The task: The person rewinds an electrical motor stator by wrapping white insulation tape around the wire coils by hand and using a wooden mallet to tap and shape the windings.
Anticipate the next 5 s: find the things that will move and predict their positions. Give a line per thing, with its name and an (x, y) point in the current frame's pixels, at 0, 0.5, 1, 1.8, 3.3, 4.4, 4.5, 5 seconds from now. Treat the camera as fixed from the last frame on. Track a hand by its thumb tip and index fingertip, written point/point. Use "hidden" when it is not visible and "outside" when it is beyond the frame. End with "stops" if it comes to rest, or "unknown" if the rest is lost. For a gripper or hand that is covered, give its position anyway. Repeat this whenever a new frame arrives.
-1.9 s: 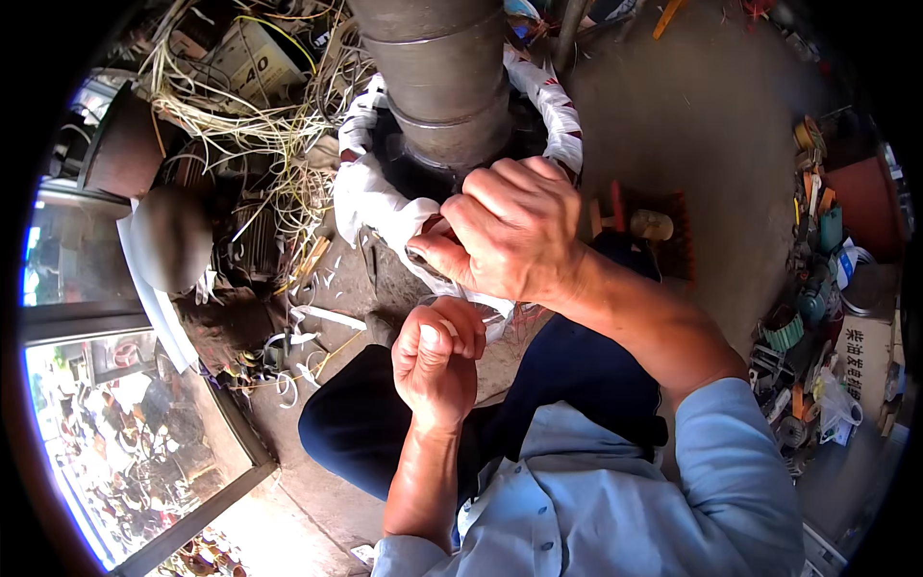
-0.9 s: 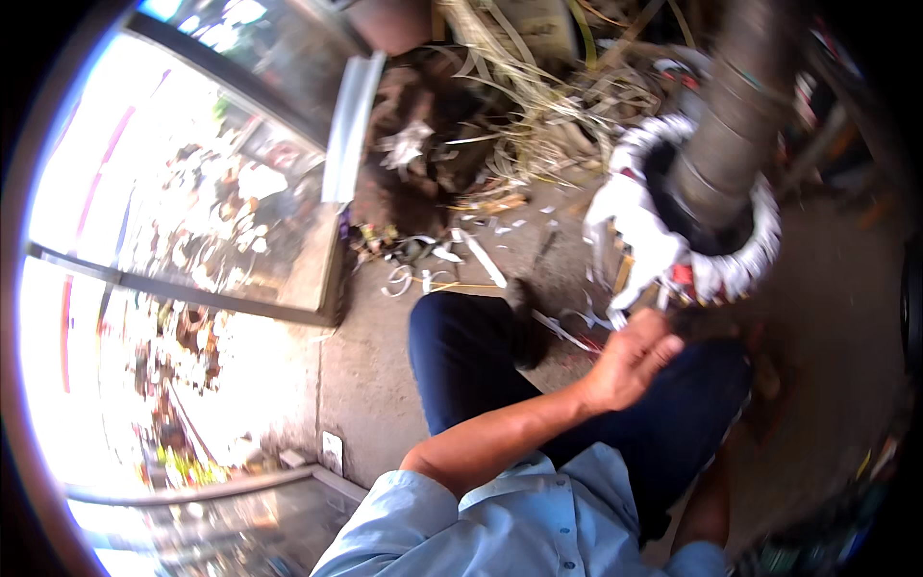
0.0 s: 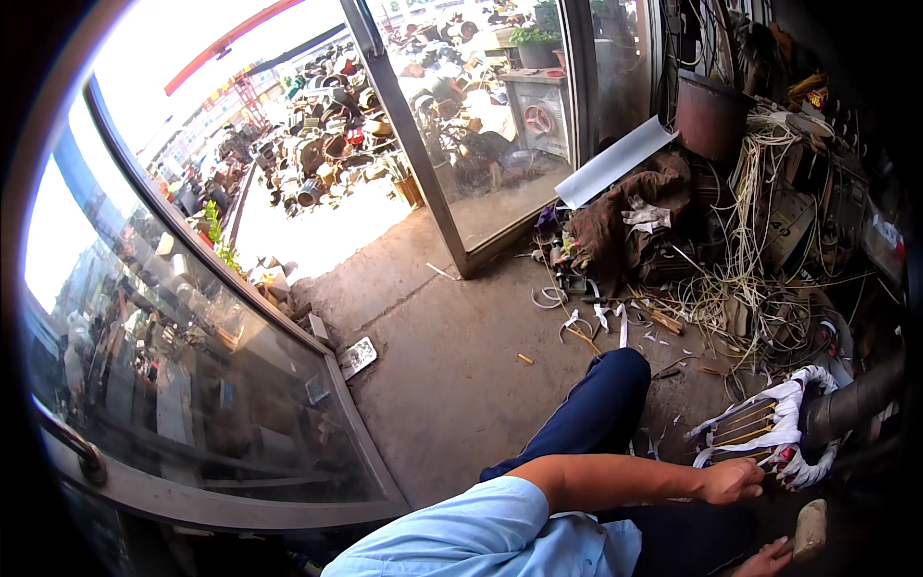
wooden mallet: (809, 531) (810, 447) (819, 427) (825, 441) (823, 449) hidden hidden hidden
left hand: (756, 495)/(745, 491) (755, 498)/(745, 493) (753, 498)/(741, 493) (746, 494)/(744, 485) (737, 502)/(734, 489) (735, 511)/(727, 500) (734, 510)/(725, 499) (743, 507)/(733, 498)
right hand: (790, 534)/(801, 535) (802, 483)/(815, 477) (816, 468)/(827, 459) (818, 464)/(827, 455) (821, 469)/(830, 458) (742, 558)/(749, 563) (742, 556)/(749, 561) (759, 504)/(785, 482)

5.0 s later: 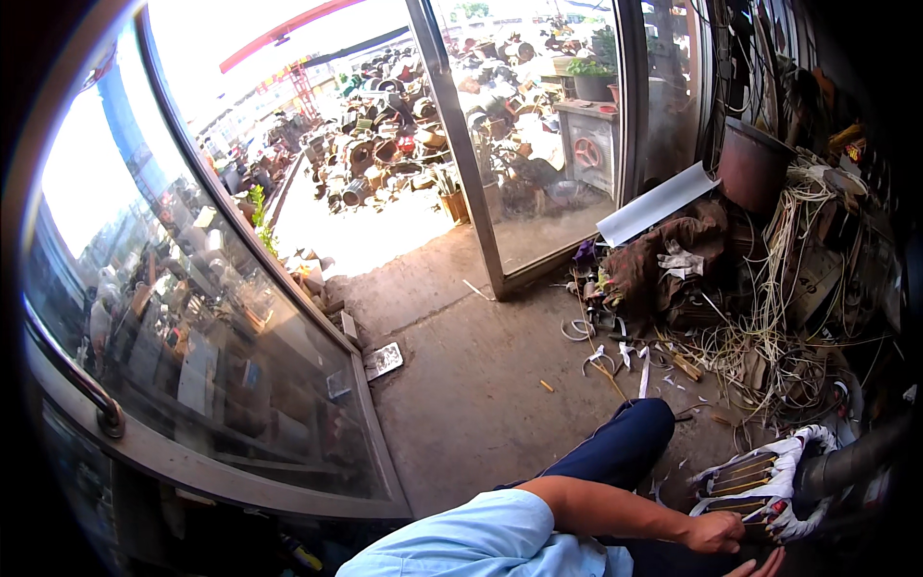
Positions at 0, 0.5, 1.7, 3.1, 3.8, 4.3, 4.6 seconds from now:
white insulation tape strip: (750, 514) (747, 509) (729, 498) (664, 516) (718, 529) (731, 529) (731, 529)
left hand: (730, 553)/(722, 544) (730, 544)/(731, 535) (729, 548)/(735, 539) (633, 559)/(627, 558) (714, 533)/(703, 540) (723, 537)/(714, 543) (726, 544)/(716, 551)
right hand: (745, 551)/(773, 533) (690, 519)/(709, 497) (729, 507)/(734, 505) (686, 537)/(681, 542) (691, 545)/(688, 544) (731, 529)/(748, 527) (742, 521)/(753, 516)

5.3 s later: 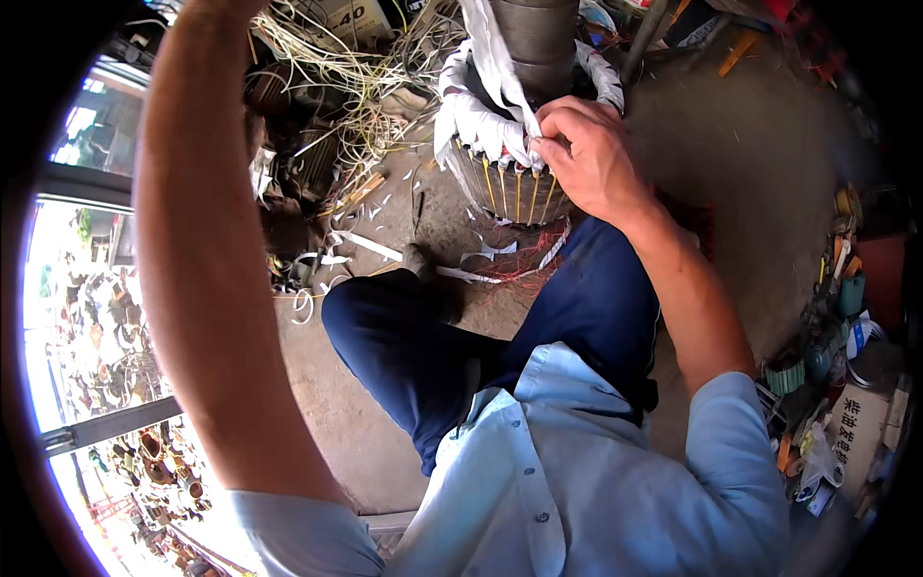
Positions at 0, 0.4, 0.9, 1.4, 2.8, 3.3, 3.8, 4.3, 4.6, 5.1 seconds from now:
white insulation tape strip: (496, 61) (519, 81) (515, 78) (518, 88) (497, 257) (472, 309) (492, 306) (463, 267) (454, 278) (380, 210)
right hand: (537, 143)/(546, 137) (548, 136)/(555, 115) (548, 136)/(555, 119) (545, 141)/(556, 124) (551, 137)/(557, 114) (548, 136)/(544, 121) (509, 222)/(511, 199) (470, 112)/(465, 109) (436, 107)/(455, 116) (688, 190)/(696, 174)

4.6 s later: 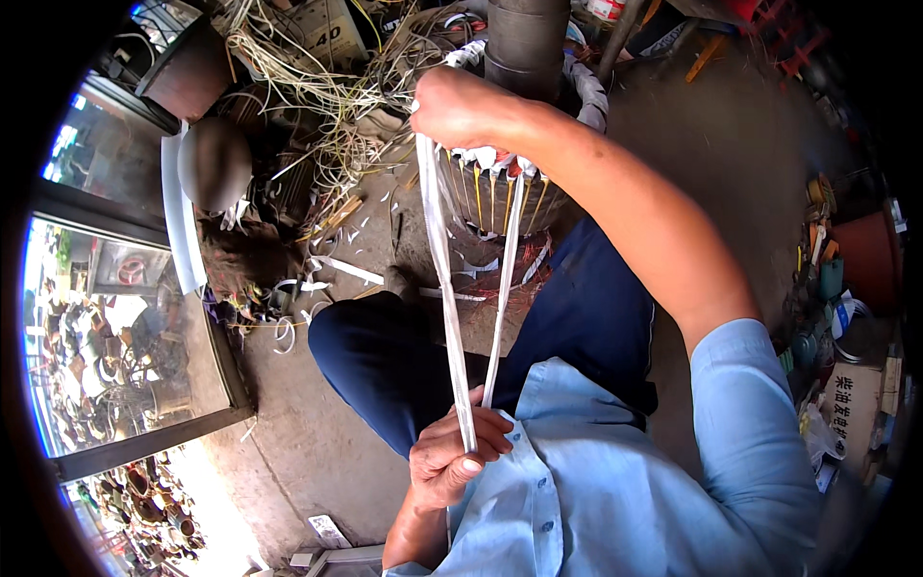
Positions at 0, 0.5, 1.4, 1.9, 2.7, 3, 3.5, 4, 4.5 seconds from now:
wooden mallet: hidden hidden (659, 193) (514, 59) (676, 203) (665, 247) stops
white insulation tape strip: (447, 296) (360, 234) (392, 243) (397, 238) (392, 245) (394, 263) (408, 322) (456, 290) (516, 270)
left hand: (484, 466)/(495, 457) (295, 319)/(323, 335) (366, 316)/(386, 340) (396, 332)/(395, 341) (373, 370)/(389, 382) (393, 380)/(396, 389) (391, 384)/(404, 402) (432, 330)/(411, 309) (517, 309)/(509, 300)
right hand: (414, 124)/(433, 134) (663, 189)/(669, 173) (668, 237)/(669, 225) (604, 108)/(588, 67) (671, 249)/(681, 235) (667, 279)/(672, 269) (520, 276)/(511, 251) (522, 260)/(513, 261) (518, 277)/(514, 274)

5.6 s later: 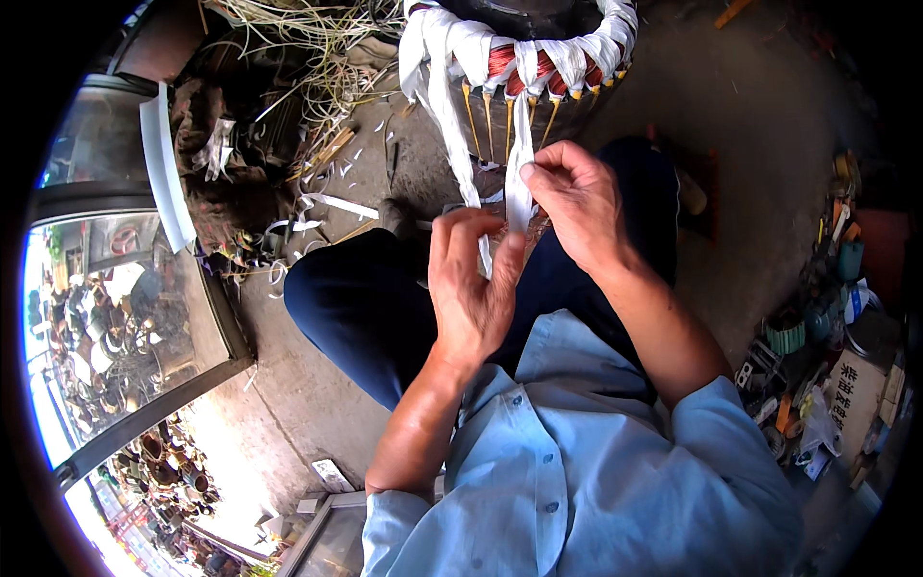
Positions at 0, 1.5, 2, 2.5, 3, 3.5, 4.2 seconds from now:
white insulation tape strip: (518, 180) (497, 113) (506, 59) outside (475, 16) (480, 28) (473, 19)
left hand: (519, 238)/(497, 225) (475, 81)/(500, 62) outside/(497, 5) unknown
right hand: (520, 172)/(522, 174) (562, 105)/(562, 87) (507, 69)/(520, 54) (486, 62)/(508, 57) (512, 29)/(533, 36) (533, 29)/(550, 34) (518, 28)/(537, 29)

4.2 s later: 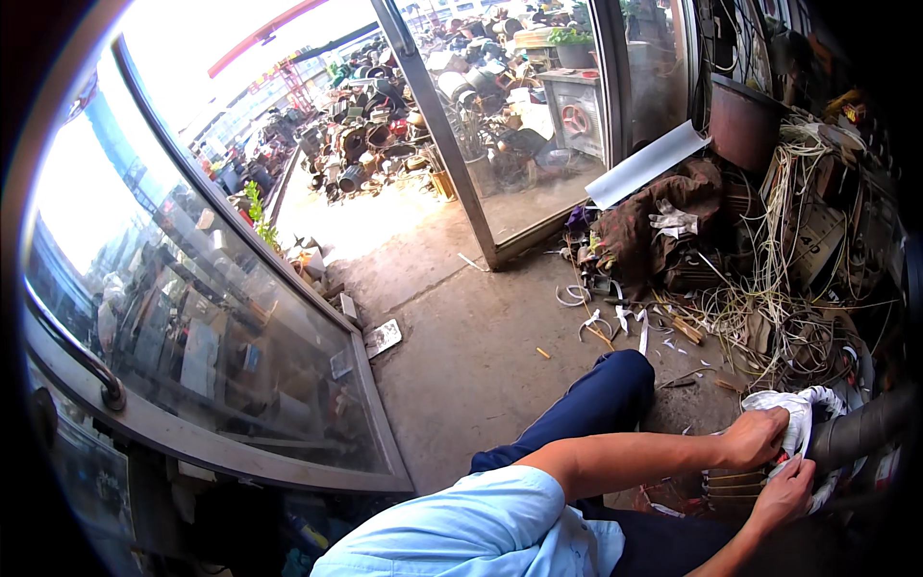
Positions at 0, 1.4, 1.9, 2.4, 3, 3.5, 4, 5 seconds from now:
white insulation tape strip: (800, 428) (799, 429) (799, 429) (800, 427) (799, 434) (798, 431) (797, 430) (697, 463)
left hand: (776, 441)/(775, 429) (773, 466)/(771, 453) (769, 464)/(771, 452) (770, 458)/(771, 447) (771, 466)/(770, 456) (768, 451)/(765, 447) (770, 449)/(767, 453) (585, 486)/(583, 479)

